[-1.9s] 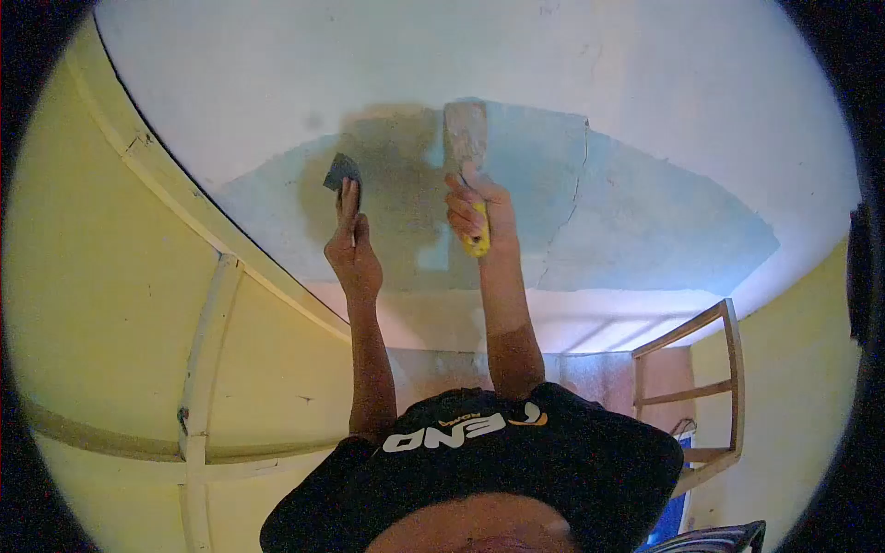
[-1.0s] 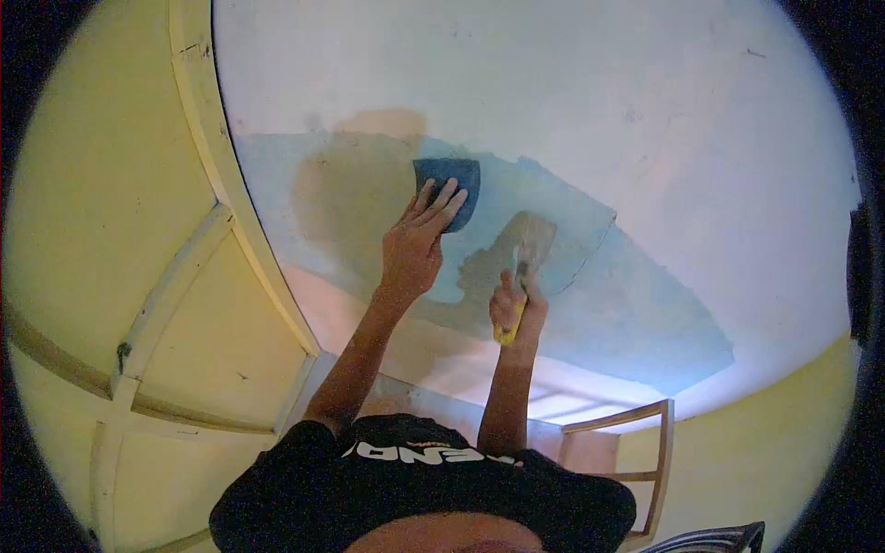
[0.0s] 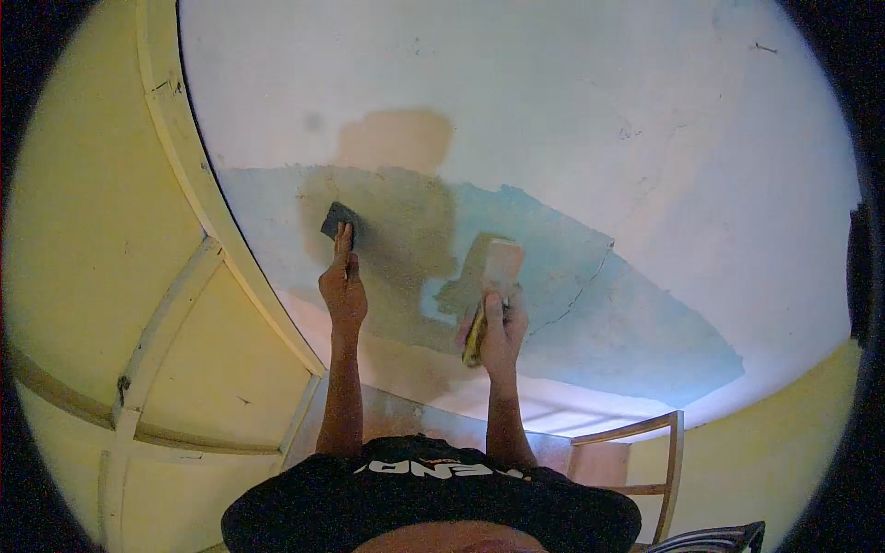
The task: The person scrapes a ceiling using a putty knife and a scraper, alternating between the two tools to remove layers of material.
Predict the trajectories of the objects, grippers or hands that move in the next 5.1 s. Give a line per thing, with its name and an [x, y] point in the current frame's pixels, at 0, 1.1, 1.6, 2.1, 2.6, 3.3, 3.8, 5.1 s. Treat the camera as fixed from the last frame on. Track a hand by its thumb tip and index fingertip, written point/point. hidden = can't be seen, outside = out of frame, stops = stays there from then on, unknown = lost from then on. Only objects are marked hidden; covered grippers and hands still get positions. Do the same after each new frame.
putty knife with yellow handle: [489, 294] [467, 253] [465, 256] [462, 260] [464, 253] [460, 254] [453, 251] [449, 259]
dark sandpaper sheet: [340, 224] [348, 236] [346, 236] [346, 235] [348, 223] [356, 227] [356, 230] [358, 235]
left hand: [351, 255]/[347, 224] [359, 263]/[354, 234] [357, 267]/[356, 235] [355, 263]/[353, 233] [354, 257]/[350, 225] [360, 265]/[362, 234] [360, 270]/[363, 239] [363, 276]/[366, 243]
right hand: [492, 294]/[485, 297] [481, 230]/[455, 259] [473, 229]/[450, 257] [472, 230]/[448, 258] [471, 228]/[450, 258] [469, 229]/[446, 258] [462, 222]/[443, 254] [460, 224]/[437, 256]

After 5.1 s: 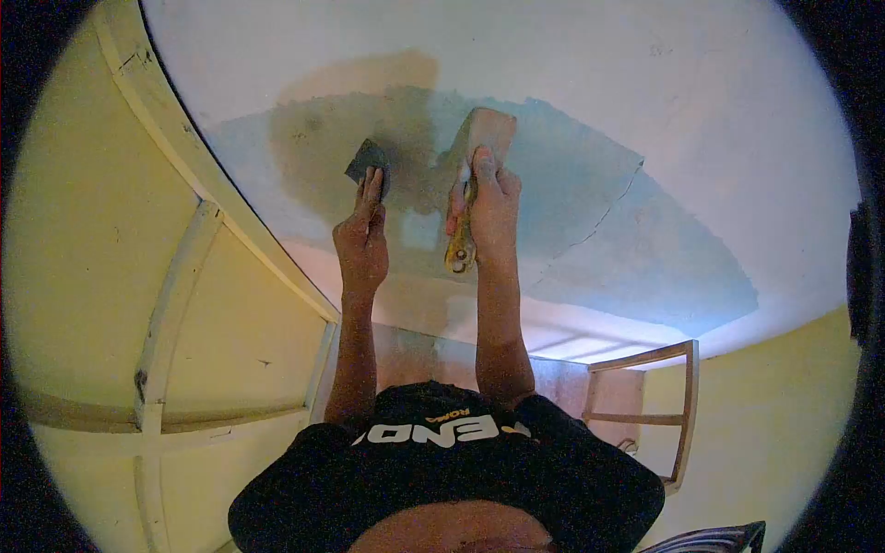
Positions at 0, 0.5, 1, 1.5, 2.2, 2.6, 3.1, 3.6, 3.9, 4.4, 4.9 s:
putty knife with yellow handle: [474, 180] [468, 176] [468, 169] [472, 166] [467, 174] [460, 168] stops
right hand: [484, 141]/[460, 177] [476, 139]/[455, 174] [477, 133]/[453, 167] [483, 133]/[454, 170] [475, 136]/[453, 172] [467, 132]/[443, 167] [475, 131]/[453, 166] [477, 130]/[453, 166] [469, 134]/[446, 168] [469, 132]/[448, 166] [472, 125]/[452, 161]

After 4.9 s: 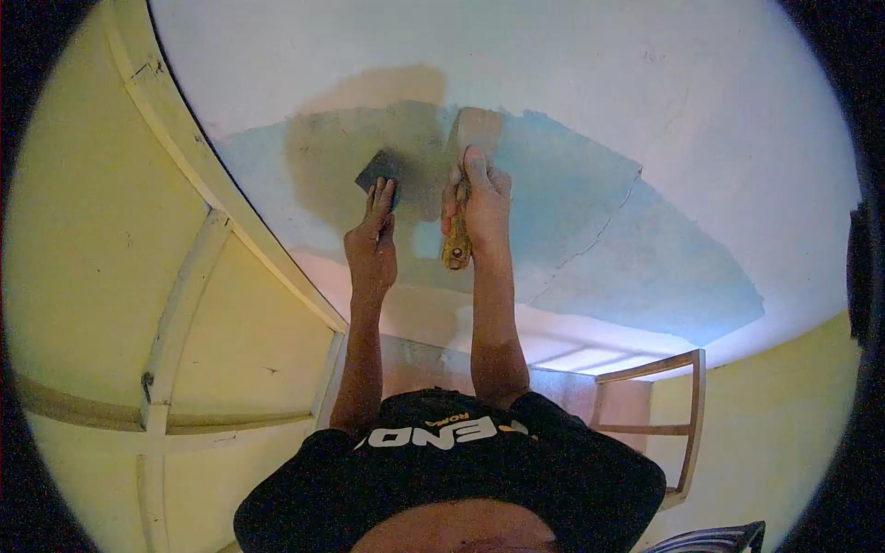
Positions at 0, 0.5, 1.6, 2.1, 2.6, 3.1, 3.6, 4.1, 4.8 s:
putty knife with yellow handle: [466, 178] [489, 185] [490, 181] [492, 182] [490, 188] [491, 324] [557, 321] [551, 313] [528, 313]
dark sandpaper sheet: [380, 176] [379, 178] [396, 170] [398, 167] [401, 166] [483, 122] [471, 127] [465, 134] [380, 152]
left hand: [388, 217]/[389, 182] [390, 215]/[390, 182] [404, 209]/[407, 176] [405, 207]/[410, 173] [407, 206]/[414, 171] [472, 162]/[500, 113] [486, 175]/[491, 124] [465, 175]/[468, 126] [395, 192]/[392, 147]
right hand: [471, 138]/[452, 174] [502, 147]/[478, 179] [499, 147]/[477, 181] [498, 148]/[477, 184] [492, 152]/[471, 180] [498, 290]/[478, 324] [568, 297]/[545, 315] [551, 303]/[538, 310] [526, 306]/[512, 304]

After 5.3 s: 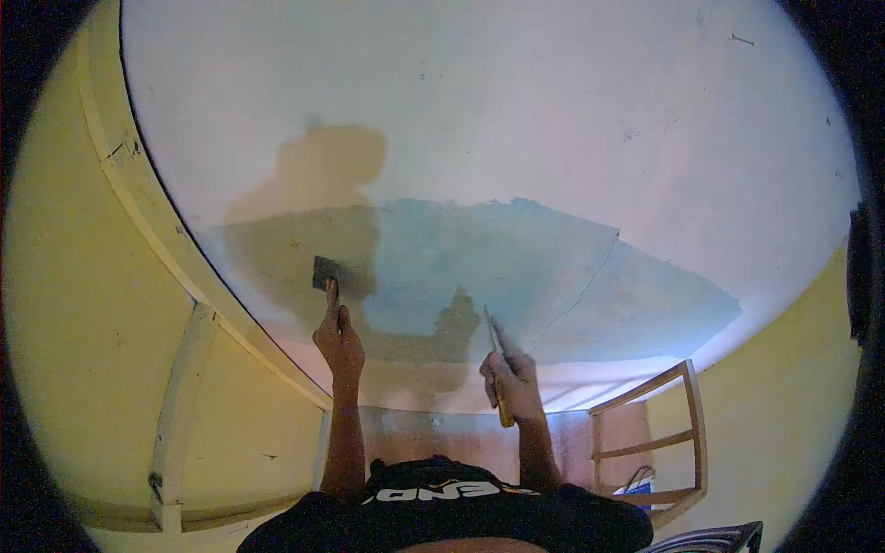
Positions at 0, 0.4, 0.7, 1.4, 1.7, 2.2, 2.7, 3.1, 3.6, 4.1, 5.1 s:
putty knife with yellow handle: [498, 365] [517, 280] [499, 268] [490, 265] [490, 259] [481, 259] [480, 262] [485, 267] [497, 263] [494, 265] [471, 264]
dark sandpaper sheet: [328, 275] [335, 276] [334, 277] [331, 271] [331, 269] [333, 270] [324, 277] [316, 281] [308, 290] [331, 280] [352, 285]
left hand: [342, 308]/[333, 284] [348, 315]/[338, 288] [347, 316]/[340, 288] [347, 305]/[335, 281] [348, 304]/[339, 277] [350, 302]/[337, 274] [341, 307]/[325, 283] [334, 316]/[317, 292] [328, 325]/[310, 300] [348, 316]/[332, 290] [364, 329]/[359, 299]
right hand: [491, 354]/[496, 321] [501, 283]/[525, 245] [487, 272]/[510, 230] [479, 276]/[499, 219] [480, 266]/[497, 219] [468, 267]/[488, 213] [469, 265]/[485, 216] [478, 274]/[488, 224] [484, 265]/[504, 212] [487, 266]/[504, 220] [461, 266]/[476, 215]

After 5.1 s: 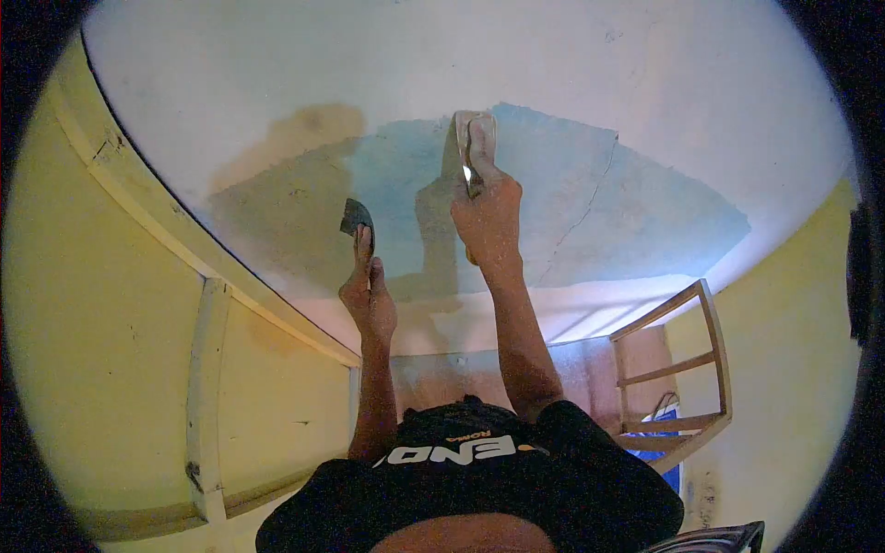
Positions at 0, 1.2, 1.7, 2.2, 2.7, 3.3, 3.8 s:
putty knife with yellow handle: [473, 177] [478, 173] [577, 239] [582, 320] [629, 277] [606, 286] [597, 277]
dark sandpaper sheet: [357, 221] [353, 223] [383, 186] [549, 153] [554, 161] [508, 140] [480, 171]
left hand: [375, 264]/[365, 233] [373, 267]/[362, 237] [400, 223]/[397, 188] [535, 194]/[564, 149] [543, 194]/[569, 154] [510, 182]/[530, 133] [480, 213]/[499, 165]
right hand: [464, 181]/[472, 128] [468, 174]/[480, 123] [562, 228]/[588, 188] [573, 311]/[582, 286] [621, 269]/[631, 240] [595, 282]/[607, 251] [603, 255]/[587, 258]

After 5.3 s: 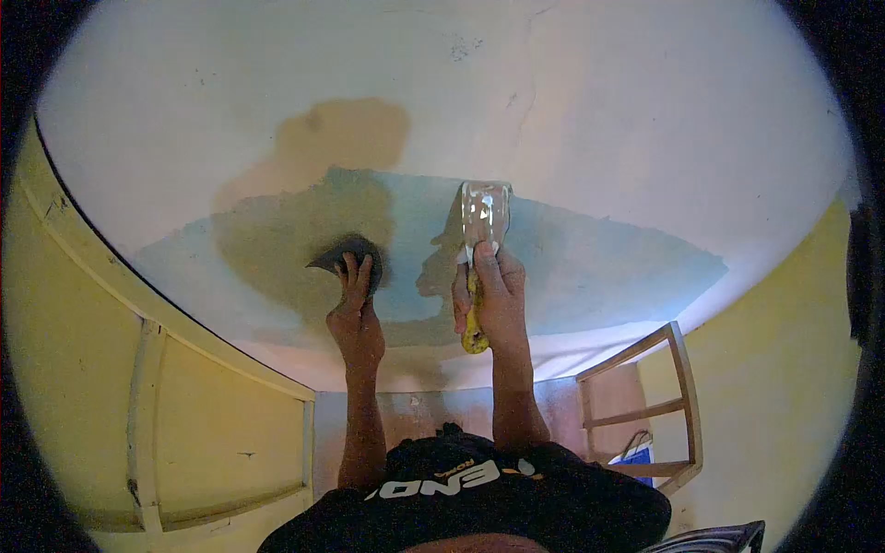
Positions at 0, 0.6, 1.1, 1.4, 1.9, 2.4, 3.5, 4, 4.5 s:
right hand: [483, 242]/[460, 262] [483, 241]/[456, 271] [480, 236]/[451, 271] [481, 236]/[458, 271] [472, 234]/[452, 262] [467, 238]/[442, 267] [486, 238]/[469, 267] stops

